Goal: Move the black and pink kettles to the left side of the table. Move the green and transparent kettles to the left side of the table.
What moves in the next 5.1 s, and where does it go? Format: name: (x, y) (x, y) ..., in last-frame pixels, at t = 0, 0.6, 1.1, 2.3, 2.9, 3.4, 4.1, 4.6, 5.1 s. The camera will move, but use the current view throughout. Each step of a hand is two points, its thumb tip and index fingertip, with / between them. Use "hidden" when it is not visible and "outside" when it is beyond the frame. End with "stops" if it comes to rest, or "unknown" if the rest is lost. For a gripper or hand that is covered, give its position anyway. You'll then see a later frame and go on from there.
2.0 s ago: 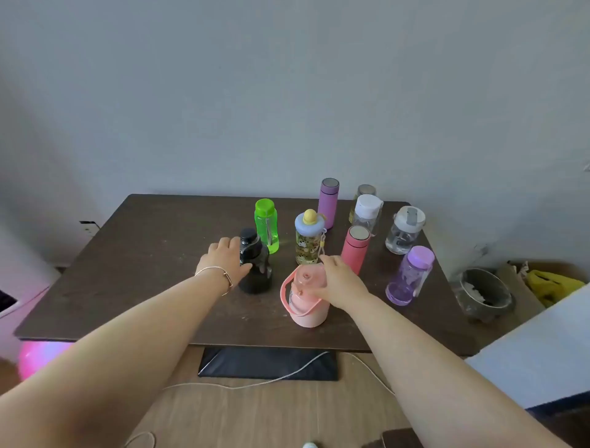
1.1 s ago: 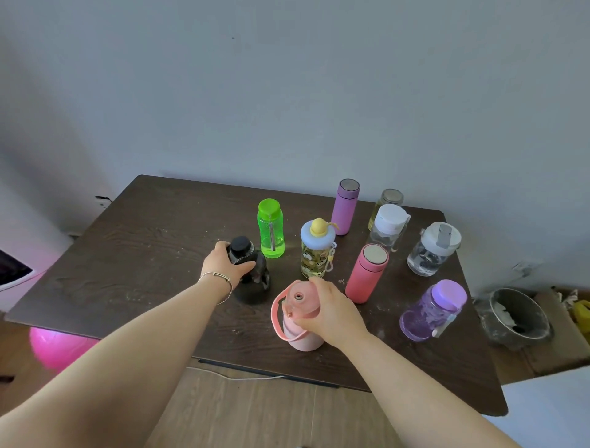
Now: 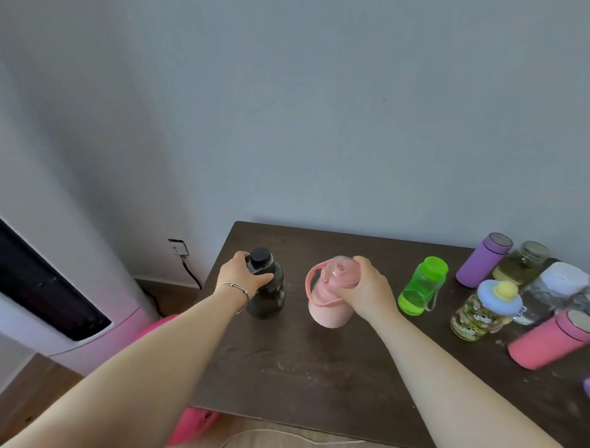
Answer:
black water jug: (265, 284) (252, 243) (252, 221) stops
light pink jug with handle: (332, 293) (309, 249) (291, 226) stops
left hand: (270, 275)/(250, 258) (255, 234)/(239, 222) (253, 211)/(242, 203) (254, 217)/(249, 191) (264, 245)/(265, 215) (321, 273)/(321, 240) (426, 291)/(414, 252) (442, 290)/(422, 264) (446, 292)/(422, 267)
right hand: (329, 286)/(352, 260) (303, 240)/(321, 227) (283, 217)/(300, 206) (284, 220)/(297, 199) (303, 251)/(317, 227) (368, 287)/(382, 256) (493, 322)/(526, 292) (476, 304)/(512, 285) (477, 305)/(510, 286)

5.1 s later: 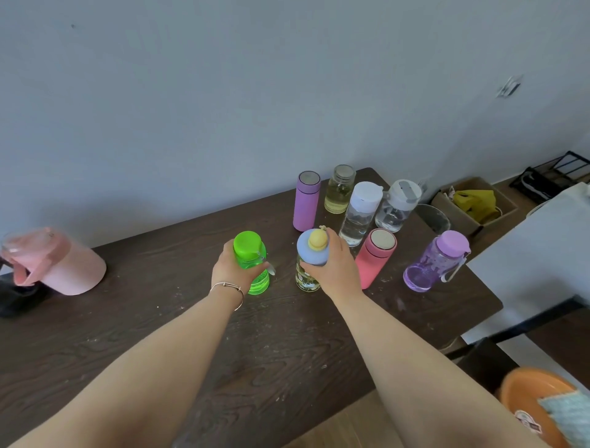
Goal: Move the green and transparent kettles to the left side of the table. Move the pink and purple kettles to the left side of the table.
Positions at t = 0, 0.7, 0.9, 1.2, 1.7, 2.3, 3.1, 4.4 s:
green water bottle: (252, 262) (168, 297) (107, 323) (21, 346) outside outside outside outside
patterned clear bottle with blue and yellow lid: (313, 260) (252, 274) (201, 287) (123, 306) (53, 324) (40, 308) stops
left hand: (270, 265)/(241, 245) (185, 293)/(144, 282) (121, 320)/(78, 313) (22, 348)/outside outside outside outside (231, 352)/(214, 298)
right hand: (301, 264)/(324, 230) (238, 282)/(256, 240) (180, 298)/(200, 250) (85, 323)/(110, 270) outside/(37, 287) outside/(22, 278) (14, 330)/(35, 275) (295, 350)/(312, 302)

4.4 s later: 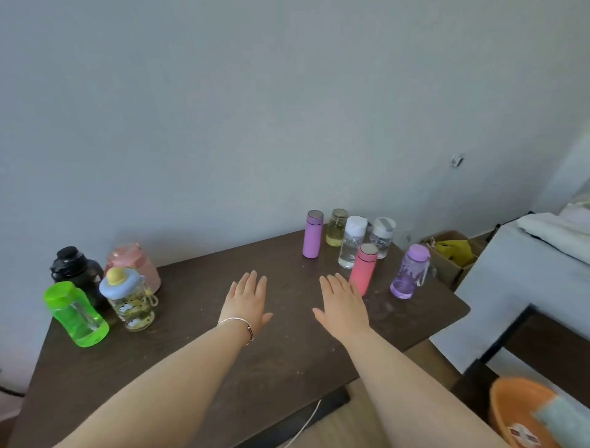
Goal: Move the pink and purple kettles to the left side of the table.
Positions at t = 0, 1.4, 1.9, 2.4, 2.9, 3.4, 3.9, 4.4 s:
coral pink thermos: (363, 269) (359, 273) (358, 274) (323, 270) (252, 295) (121, 349) (68, 366) (68, 358)
translucent purple bottle: (410, 272) (407, 273) (403, 271) (374, 265) (310, 273) (204, 311) (151, 328) (131, 331)
left hand: (271, 308)/(261, 272) (374, 265)/(364, 247) (378, 264)/(364, 249) (347, 258)/(327, 246) (271, 281)/(245, 271) (128, 338)/(99, 328) (72, 351)/(35, 343) (69, 345)/(37, 335)
right hand: (314, 306)/(324, 275) (403, 264)/(423, 250) (400, 264)/(416, 249) (375, 261)/(383, 243) (310, 272)/(318, 249) (189, 316)/(207, 282) (132, 332)/(150, 296) (110, 335)/(128, 305)

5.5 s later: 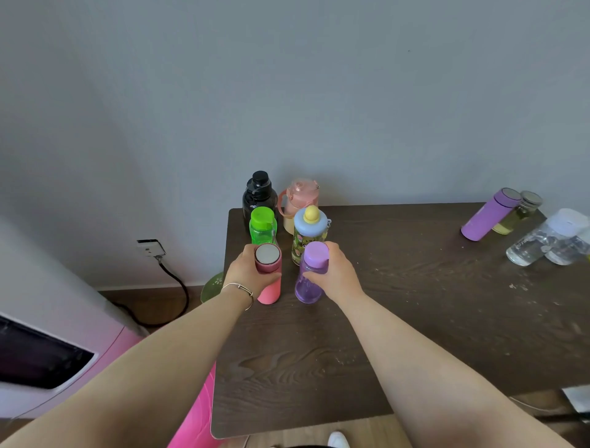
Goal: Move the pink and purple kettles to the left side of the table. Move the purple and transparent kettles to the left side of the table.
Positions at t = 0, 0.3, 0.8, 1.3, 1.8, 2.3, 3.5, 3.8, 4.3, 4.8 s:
purple thermos: (490, 214) (490, 214) (490, 214) (490, 214) (490, 214) (490, 214) (499, 215) (499, 218) (464, 252) (409, 300)
tall clear bottle with white lid: (546, 237) (546, 237) (546, 237) (546, 237) (546, 237) (546, 237) (538, 234) (541, 235) (517, 263) (458, 304)
left hand: (281, 274)/(262, 251) (282, 276)/(265, 240) (318, 275)/(314, 234) (432, 297)/(431, 254) (520, 298)/(515, 256) (514, 245)/(515, 211) (514, 211)/(499, 190) (513, 215)/(497, 192) (477, 250)/(463, 218) (421, 299)/(407, 265)
right hand: (305, 275)/(320, 247) (306, 278)/(321, 244) (354, 279)/(368, 244) (497, 317)/(519, 286) (585, 326)/outside (583, 272)/outside (543, 225)/(568, 210) (547, 228)/(573, 212) (524, 254)/(551, 240) (463, 304)/(495, 280)

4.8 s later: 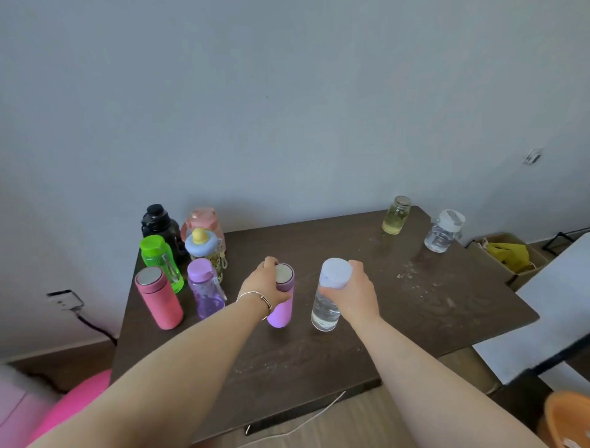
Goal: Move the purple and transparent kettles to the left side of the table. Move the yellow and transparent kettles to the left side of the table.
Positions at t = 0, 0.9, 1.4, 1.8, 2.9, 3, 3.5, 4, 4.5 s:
purple thermos: (281, 296) (167, 344) (160, 339) (161, 338) (154, 334) stops
tall clear bottle with white lid: (330, 294) (227, 322) (203, 326) (205, 325) (206, 320) stops
left hand: (287, 292)/(276, 265) (170, 342)/(148, 316) (158, 341)/(142, 313) (158, 337)/(144, 308) (294, 301)/(291, 264) (323, 299)/(320, 264) (425, 288)/(413, 254) (417, 254)/(409, 226) (417, 215)/(406, 196)
right hand: (321, 290)/(347, 266) (212, 324)/(235, 287) (184, 331)/(210, 295) (185, 332)/(211, 295) (344, 308)/(353, 276) (375, 309)/(383, 278) (473, 298)/(482, 270) (463, 261)/(477, 241) (455, 225)/(469, 211)

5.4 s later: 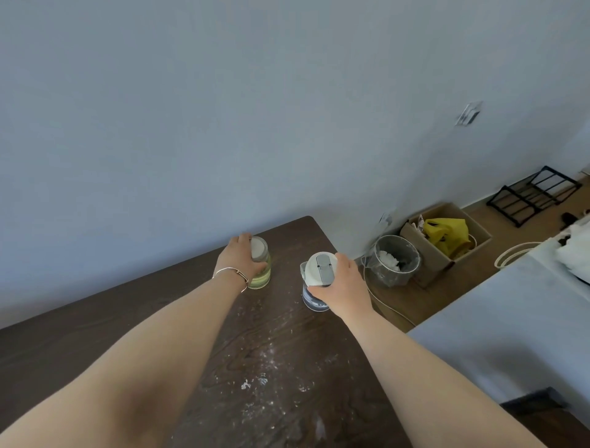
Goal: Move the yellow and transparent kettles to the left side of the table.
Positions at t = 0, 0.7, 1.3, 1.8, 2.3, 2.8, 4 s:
yellow glass bottle with metal lid: (259, 263) (215, 357) outside outside outside outside outside
short clear bottle with white and grey lid: (319, 281) (294, 371) outside outside outside outside outside
left hand: (267, 265)/(250, 240) (216, 370)/(204, 322) outside outside unknown
right hand: (307, 284)/(332, 254) (272, 386)/(317, 341) outside outside outside outside outside

